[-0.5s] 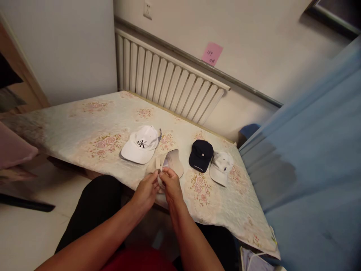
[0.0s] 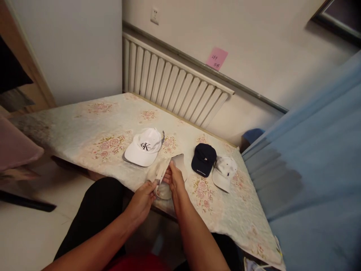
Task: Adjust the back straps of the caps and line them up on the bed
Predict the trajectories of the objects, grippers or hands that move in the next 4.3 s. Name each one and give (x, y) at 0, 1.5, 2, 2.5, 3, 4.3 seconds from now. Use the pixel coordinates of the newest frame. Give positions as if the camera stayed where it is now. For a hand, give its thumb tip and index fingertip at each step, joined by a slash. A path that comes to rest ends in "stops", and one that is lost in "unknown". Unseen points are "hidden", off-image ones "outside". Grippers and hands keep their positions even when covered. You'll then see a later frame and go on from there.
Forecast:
beige baseball cap: (164, 175) (189, 200) (188, 206) stops
left hand: (159, 181)/(158, 186) (194, 178)/(194, 178) (190, 184)/(191, 171) (182, 184)/(183, 172) (181, 182)/(182, 172) (190, 186)/(192, 183)
right hand: (170, 161)/(166, 166) (205, 183)/(204, 181) (203, 180)/(202, 178) (201, 184)/(201, 180) (202, 185)/(200, 180) (199, 186)/(199, 183)

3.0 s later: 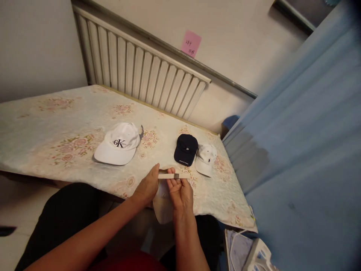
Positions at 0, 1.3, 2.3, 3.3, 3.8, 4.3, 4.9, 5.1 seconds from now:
left hand: (159, 176)/(160, 166) (167, 179)/(170, 175) (169, 181)/(171, 178) (168, 182)/(172, 179) (166, 184)/(171, 179) (166, 183)/(167, 180) stops
right hand: (180, 175)/(178, 171) (177, 177)/(177, 174) (175, 178)/(177, 177) (172, 181)/(173, 179) (171, 180)/(168, 184) (171, 180)/(167, 184) (180, 177)/(177, 177) (184, 174)/(178, 173)

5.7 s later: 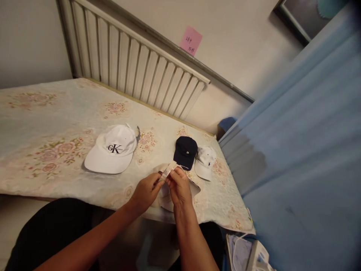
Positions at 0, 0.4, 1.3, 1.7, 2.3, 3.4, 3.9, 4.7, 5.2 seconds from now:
beige baseball cap: (169, 190) (156, 184) (147, 188) (145, 188) stops
left hand: (163, 182)/(163, 184) (154, 162)/(154, 162) (149, 170)/(149, 170) (148, 170)/(148, 170) (148, 172)/(148, 172) (148, 173)/(148, 174) (148, 172)/(147, 173) (148, 170)/(145, 174) (147, 169)/(145, 173)
right hand: (171, 171)/(170, 170) (158, 165)/(157, 164) (151, 172)/(151, 175) (150, 173)/(152, 170) (153, 172)/(158, 172) (155, 175)/(160, 175) unknown

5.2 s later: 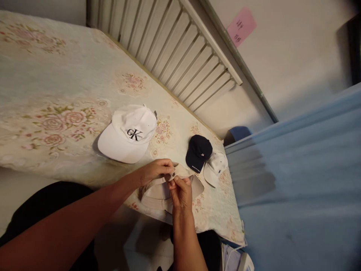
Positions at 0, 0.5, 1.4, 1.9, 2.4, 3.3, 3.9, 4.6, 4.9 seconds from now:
left hand: (174, 170)/(170, 173) (173, 172)/(169, 173) (169, 178)/(167, 174) (172, 176)/(168, 175) stops

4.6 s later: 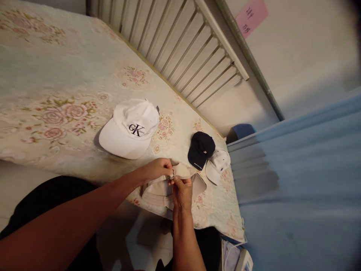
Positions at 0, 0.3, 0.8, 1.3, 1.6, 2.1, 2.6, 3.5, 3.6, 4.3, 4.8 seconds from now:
beige baseball cap: (169, 190) (169, 189) (168, 189) (169, 189) (168, 189) (168, 188) (169, 187) (172, 187) (172, 187) (171, 184) (171, 182)
left hand: (175, 174)/(171, 173) (175, 174)/(171, 171) (173, 173)/(172, 167) (173, 172)/(173, 167) (174, 170)/(172, 167) (174, 167)/(171, 164) (173, 163)/(170, 165) (174, 167)/(170, 167) (173, 174)/(172, 169) (163, 165)/(167, 164) (161, 165)/(166, 161)
right hand: (175, 176)/(178, 172) (176, 176)/(180, 172) (174, 176)/(179, 172) (175, 175)/(180, 172) (175, 174)/(178, 172) (176, 173)/(177, 175) (175, 172)/(174, 175) (183, 169)/(182, 167) (182, 168)/(181, 166) (176, 169)/(177, 167) (178, 169)/(176, 168)

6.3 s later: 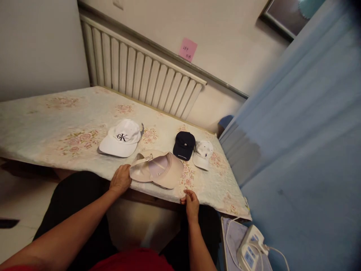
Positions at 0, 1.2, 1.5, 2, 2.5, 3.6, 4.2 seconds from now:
left hand: (130, 173)/(134, 171) (130, 174)/(133, 173) (130, 175)/(133, 173) (136, 182)/(133, 182) (138, 176)/(136, 179) (157, 176)/(154, 176) (152, 173)/(153, 171)
right hand: (187, 194)/(186, 191) (186, 197)/(185, 192) (187, 196)/(186, 191) (185, 181)/(188, 177) (177, 177)/(178, 177) (183, 179)/(182, 179) (182, 180)/(181, 181)

